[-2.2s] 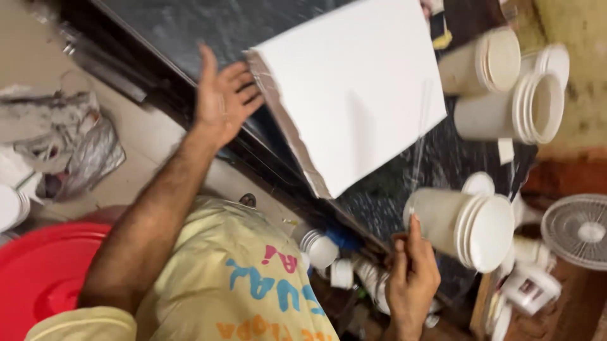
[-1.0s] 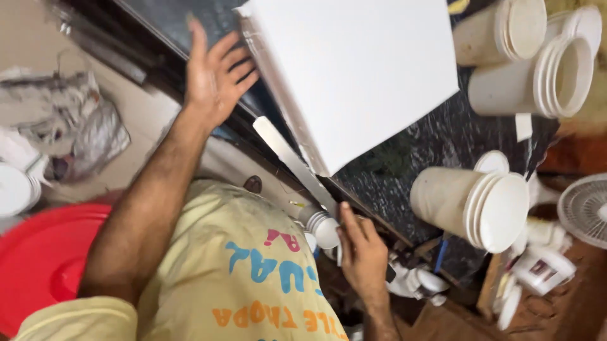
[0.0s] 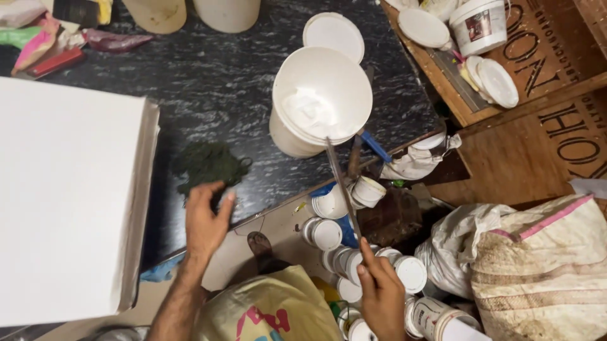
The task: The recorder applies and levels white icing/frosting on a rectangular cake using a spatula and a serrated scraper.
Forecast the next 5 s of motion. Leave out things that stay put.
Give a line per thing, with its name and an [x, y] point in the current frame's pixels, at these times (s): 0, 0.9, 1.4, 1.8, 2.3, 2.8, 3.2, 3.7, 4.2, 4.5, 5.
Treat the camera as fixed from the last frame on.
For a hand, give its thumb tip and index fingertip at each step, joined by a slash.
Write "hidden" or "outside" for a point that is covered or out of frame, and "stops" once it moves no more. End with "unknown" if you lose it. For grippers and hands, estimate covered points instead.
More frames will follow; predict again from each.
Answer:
rectangular white frosted cake: [66, 201] [66, 201] [66, 201] [66, 201] [66, 201] [66, 201] [91, 174] [88, 181] [39, 190] [48, 203] [57, 191]
long icing spatula with black handle: [353, 218] [375, 192] [281, 194] [283, 248] [285, 190] [265, 117] stops
dark green cloth: [211, 169] [210, 172] [290, 222] [220, 179] [230, 179] [219, 182] [224, 168] [223, 164] [223, 174] [237, 180] [237, 180]
black square scraper: [76, 11] [76, 11] [76, 11] [76, 11] [76, 11] [76, 11] [76, 11] [76, 11] [76, 11] [76, 11] [126, 51]
left hand: [233, 195]/[221, 184] [243, 168]/[206, 142] [298, 225]/[287, 208] [232, 169]/[221, 165] [232, 190]/[215, 177] [216, 242]/[196, 224] [103, 228]/[80, 220] [79, 203]/[56, 193] [78, 207]/[53, 197] [71, 203]/[43, 192] [69, 220]/[40, 208]
right hand: [360, 267]/[365, 238] [387, 226]/[386, 197] [307, 241]/[301, 238] [284, 261]/[287, 264] [291, 211]/[287, 207] [214, 196]/[214, 164] [203, 169]/[202, 164] [192, 166]/[192, 153] [194, 144]/[203, 137] [115, 41]/[136, 29] [104, 2]/outside

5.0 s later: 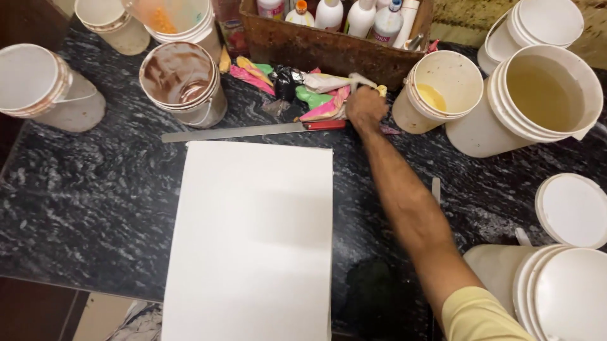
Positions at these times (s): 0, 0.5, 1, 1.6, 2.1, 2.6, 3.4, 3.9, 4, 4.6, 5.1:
rectangular white frosted cake: [251, 246] [242, 237] [245, 233] [245, 305] stops
dark green cloth: [375, 296] [375, 296] [375, 296] [375, 296] [370, 286] outside outside [401, 335] outside outside [380, 314]
cream triangular serrated scraper: [360, 82] [373, 174] [419, 199] outside outside outside outside outside outside outside outside
black square scraper: [354, 142] [367, 186] [400, 175] [401, 215] stops
left hand: [236, 249]/[227, 231] [247, 275]/[241, 257] [299, 267]/[298, 248] [350, 333]/[343, 307] [393, 310]/[377, 279] outside/[394, 337] outside outside/[408, 327] outside outside outside
right hand: [355, 100]/[368, 96] [393, 175]/[398, 167] [417, 201]/[418, 194] outside outside outside outside outside outside outside outside

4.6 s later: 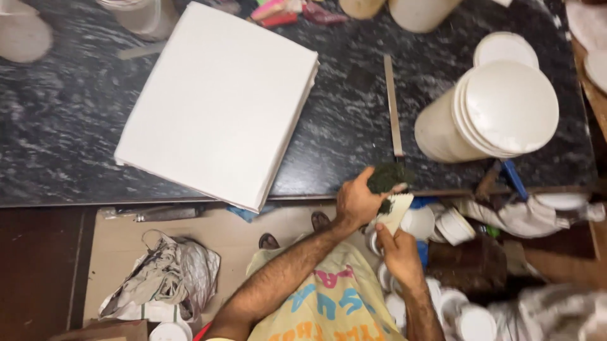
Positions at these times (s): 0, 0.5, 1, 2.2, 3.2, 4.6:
rectangular white frosted cake: [220, 104] [220, 104] [221, 94] [225, 102] [231, 94] [230, 87]
dark green cloth: [387, 180] [351, 149] stops
cream triangular serrated scraper: [396, 212] [399, 234] [368, 124] [302, 56] [303, 121] [461, 125]
left hand: [402, 187]/[382, 171] [410, 195]/[397, 173] [245, 219]/[237, 201] [215, 213]/[207, 190] [232, 205]/[225, 175] [222, 203]/[220, 184]
right hand: [379, 227]/[381, 248] [380, 242]/[374, 257] [371, 136]/[368, 140] [304, 63]/[304, 54] [313, 140]/[314, 126] [465, 142]/[464, 136]

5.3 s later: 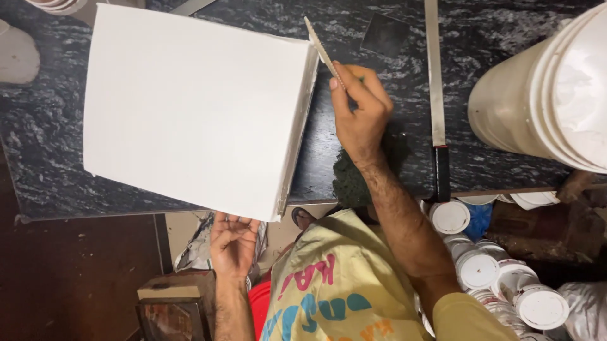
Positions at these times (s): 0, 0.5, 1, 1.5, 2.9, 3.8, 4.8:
rectangular white frosted cake: [199, 114] [196, 114] [199, 105] [192, 106] [199, 113] [187, 116] [177, 96]
cream triangular serrated scraper: [322, 52] [303, 87] [304, 160] [315, 241] [319, 27] [261, 93] [351, 211]
left hand: [239, 232]/[232, 197] [247, 233]/[239, 196] [259, 223]/[249, 185] [265, 225]/[252, 191] [194, 237]/[197, 207] [231, 228]/[224, 207] [248, 222]/[237, 186]
right hand: [338, 81]/[339, 62] [314, 119]/[315, 99] [316, 191]/[318, 172] [342, 258]/[341, 244] [340, 57]/[340, 39] [281, 119]/[280, 101] [385, 229]/[383, 218]

